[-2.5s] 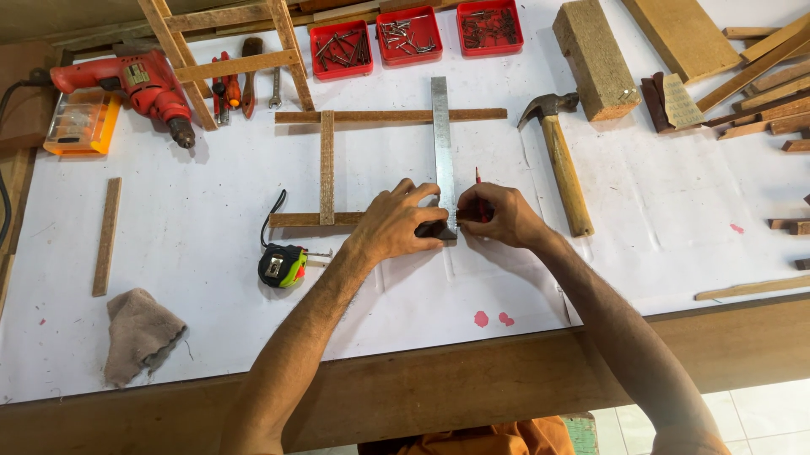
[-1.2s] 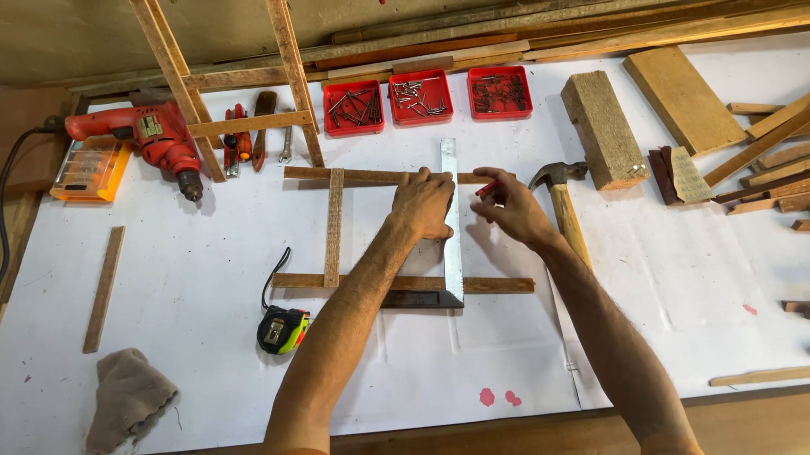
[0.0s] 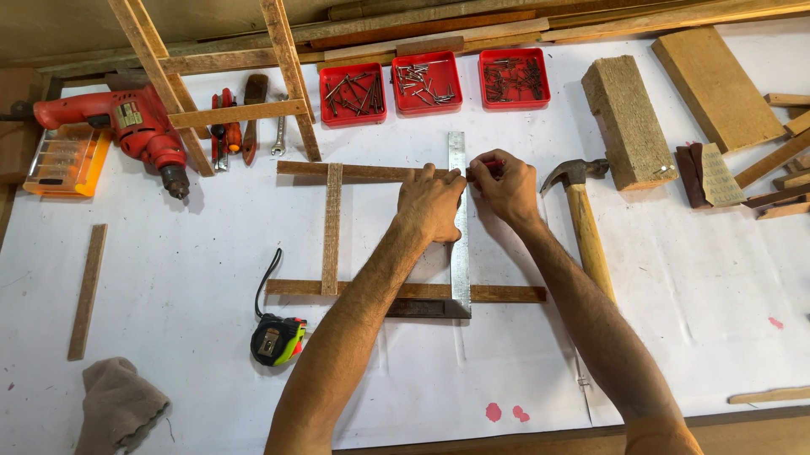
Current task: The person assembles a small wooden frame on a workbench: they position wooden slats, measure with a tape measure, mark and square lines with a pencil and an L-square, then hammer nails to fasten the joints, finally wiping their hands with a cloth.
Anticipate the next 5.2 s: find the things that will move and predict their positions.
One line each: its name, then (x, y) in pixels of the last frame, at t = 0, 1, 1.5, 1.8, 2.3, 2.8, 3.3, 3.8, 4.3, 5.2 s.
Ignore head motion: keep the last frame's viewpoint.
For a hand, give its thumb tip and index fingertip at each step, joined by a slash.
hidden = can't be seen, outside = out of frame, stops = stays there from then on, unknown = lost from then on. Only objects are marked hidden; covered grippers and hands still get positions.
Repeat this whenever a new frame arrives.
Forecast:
metal L-square: (459, 240) (461, 241) (462, 248) (463, 247) (453, 247) (448, 251) (449, 249) (447, 248) (448, 251) (495, 252)
red pencil: (489, 164) (493, 176) (490, 198) (491, 205) (479, 211) (474, 285) (478, 297) (477, 309) hidden hidden
left hand: (450, 237)/(458, 184) (451, 236)/(462, 180) (456, 231)/(461, 197) (454, 233)/(459, 212) (456, 337)/(449, 279) (449, 335)/(439, 286) (451, 333)/(450, 273) (452, 335)/(447, 281) (444, 329)/(449, 276) (498, 325)/(490, 300)
right hand: (476, 161)/(476, 163) (475, 169)/(480, 167) (471, 216)/(474, 196) (465, 224)/(477, 204) (459, 222)/(472, 200) (479, 273)/(478, 267) (471, 290)/(472, 283) (468, 298)/(467, 291) (499, 282)/(493, 273) (509, 283)/(501, 265)

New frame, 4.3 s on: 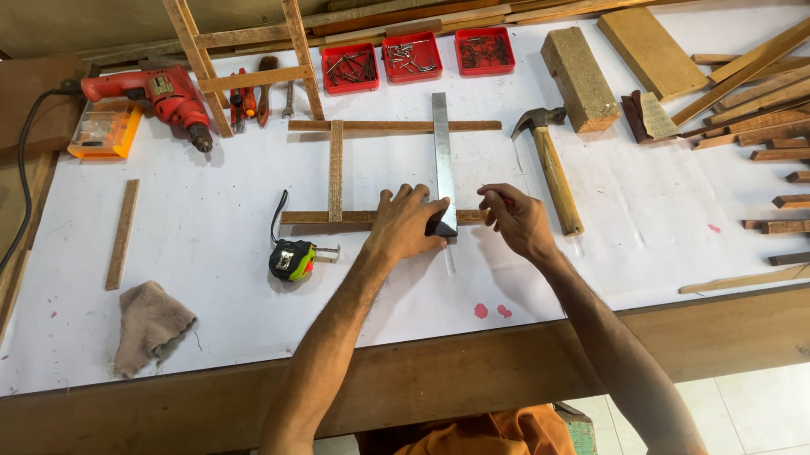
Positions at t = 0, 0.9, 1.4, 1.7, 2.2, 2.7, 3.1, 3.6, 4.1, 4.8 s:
metal L-square: (444, 174) (482, 155) (664, 150) (663, 175) (656, 174) (647, 166) (632, 195) stops
red pencil: hidden hidden hidden hidden (705, 175) (673, 173) (667, 196) stops
H-shaped wooden frame: (335, 172) (335, 172) (335, 172) (335, 172) (335, 172) (335, 172) (335, 172) (300, 174) (279, 172) (268, 169)
left hand: (444, 250)/(445, 206) (489, 230)/(481, 207) (657, 247)/(649, 232) (674, 263)/(663, 246) (661, 247)/(652, 232) (649, 251)/(640, 225) (513, 218)/(500, 196) (366, 230)/(361, 214) (341, 277)/(320, 235) (304, 284)/(287, 252)
right hand: (487, 196)/(482, 194) (495, 189)/(488, 183) (666, 178)/(660, 177) (674, 199)/(671, 199) (669, 191)/(672, 186) (658, 192)/(654, 183) (518, 211)/(517, 186) (427, 221)/(426, 209) (376, 234)/(370, 212) (297, 251)/(292, 235)

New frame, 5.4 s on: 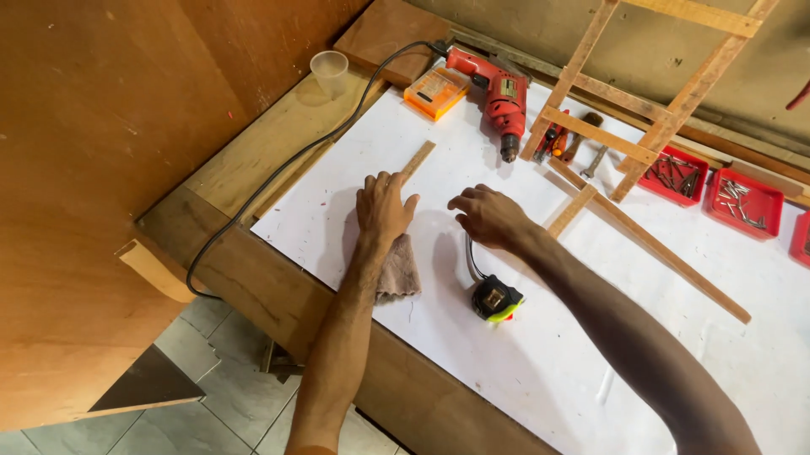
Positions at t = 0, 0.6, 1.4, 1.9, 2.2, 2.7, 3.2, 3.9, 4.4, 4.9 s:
black and green tape measure: (497, 300) (497, 300) (498, 307) (496, 313) (562, 314) (802, 315) (807, 302) outside stops
short wooden slat: (410, 168) (410, 181) (502, 239) (525, 260) (591, 252) (751, 279) (772, 274) outside outside outside
left hand: (416, 199)/(402, 177) (403, 204)/(393, 187) (469, 249)/(462, 245) (493, 284)/(484, 274) (552, 280)/(544, 268) (711, 295)/(694, 280) (735, 291)/(717, 276) outside outside (757, 303)/(738, 287)
right hand: (458, 220)/(452, 210) (412, 185)/(407, 175) (490, 311)/(496, 268) (496, 340)/(490, 293) (565, 340)/(562, 289) (772, 324)/outside (771, 316)/outside outside outside outside

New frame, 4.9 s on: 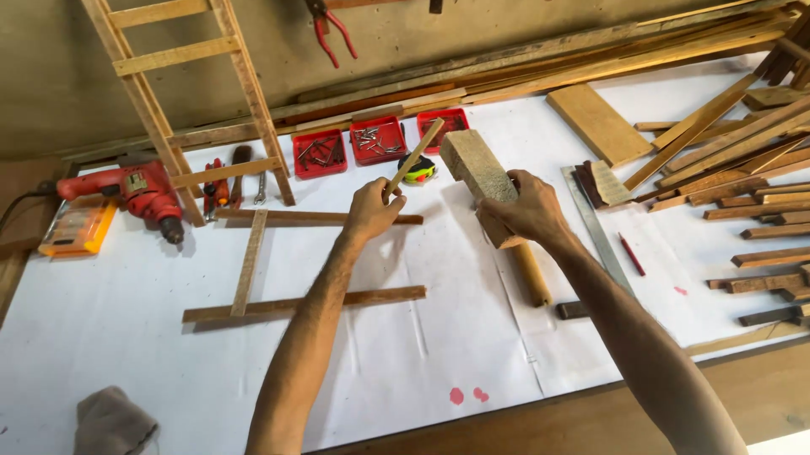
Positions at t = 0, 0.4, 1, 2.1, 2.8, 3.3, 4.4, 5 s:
H-shaped wooden frame: (249, 263) (249, 263) (262, 274) (312, 262) (309, 271) stops
short wooden slat: (413, 158) (395, 193) (396, 162) (418, 156) (430, 219) (431, 231) (427, 236) (424, 239)
thick wooden block: (483, 183) (453, 224) (427, 227) (428, 216) stops
left hand: (405, 199)/(394, 196) (368, 221)/(361, 209) (380, 200)/(369, 191) (401, 193)/(394, 177) (441, 239)/(433, 244) (401, 192)/(396, 179) (406, 191)/(400, 185) (404, 191)/(400, 186)
right hand: (484, 204)/(510, 174) (451, 249)/(484, 210) (432, 245)/(457, 210) (483, 245)/(479, 231) (425, 207)/(429, 201) (420, 222)/(426, 213) (416, 223)/(425, 212) (414, 225)/(422, 214)

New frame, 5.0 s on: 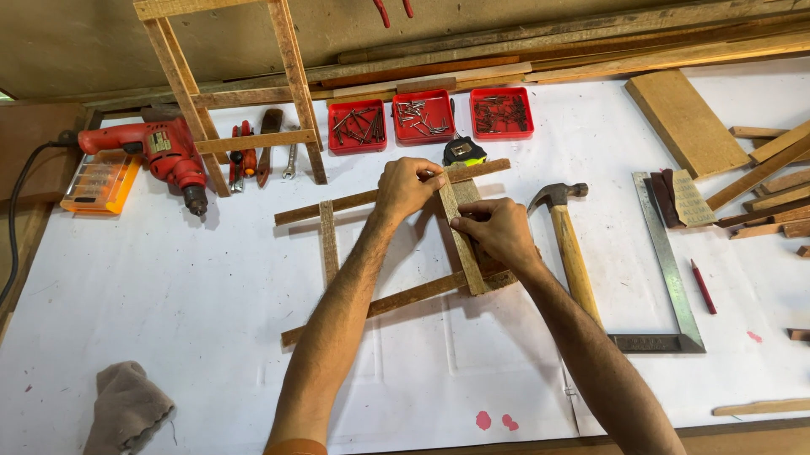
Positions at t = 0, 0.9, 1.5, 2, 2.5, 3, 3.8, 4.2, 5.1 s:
short wooden slat: (461, 235) (461, 234) (462, 236) (465, 233) (470, 231) (476, 243) (457, 235) stops
left hand: (445, 180)/(441, 173) (447, 181)/(443, 172) (449, 182)/(444, 171) (451, 179)/(445, 170) (455, 183)/(447, 168) (473, 211)/(470, 188) (506, 158)/(498, 151) (494, 112)/(493, 107) (484, 119)/(484, 118)
right hand: (454, 223)/(463, 210) (459, 221)/(465, 209) (459, 220)/(467, 212) (459, 230)/(470, 212) (452, 232)/(473, 209) (505, 228)/(516, 206) (547, 166)/(545, 158) (523, 113)/(517, 110) (505, 108)/(505, 105)

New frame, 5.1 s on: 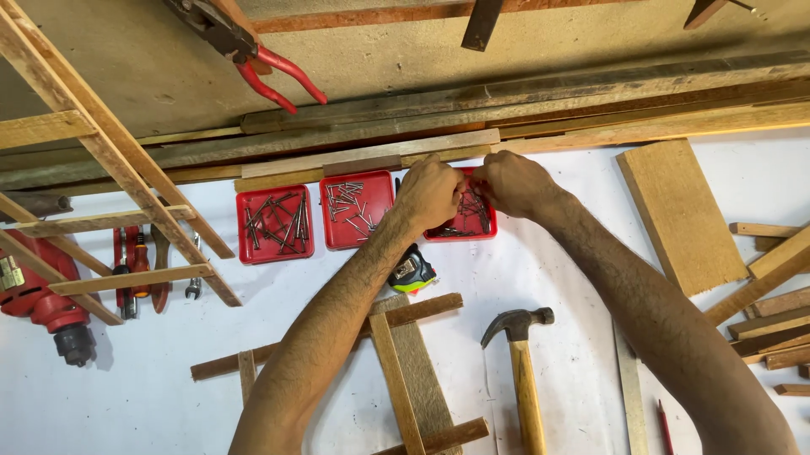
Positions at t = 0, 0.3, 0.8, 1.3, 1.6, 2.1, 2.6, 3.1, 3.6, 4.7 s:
claw hammer with wooden handle: (525, 392) (525, 392) (525, 392) (525, 392) (525, 392) (525, 392) (525, 392) (525, 392) (525, 392) (572, 423)
small nail: hidden hidden hidden hidden hidden hidden hidden (483, 190) (476, 252) (375, 358)
left hand: (454, 196)/(454, 194) (465, 207)/(467, 193) (451, 201)/(452, 197) (451, 202)/(452, 199) (453, 204)/(454, 199) (463, 207)/(460, 200) (464, 211)/(458, 201) (477, 208)/(476, 193) (477, 262)/(476, 248) (381, 373)/(379, 356)
right hand: (480, 188)/(481, 181) (483, 199)/(483, 190) (490, 193)/(486, 186) (490, 210)/(485, 200) (488, 206)/(485, 198) (486, 218)/(480, 199) (487, 216)/(481, 206) (485, 193)/(490, 187) (478, 257)/(485, 248) (543, 377)/(552, 380)

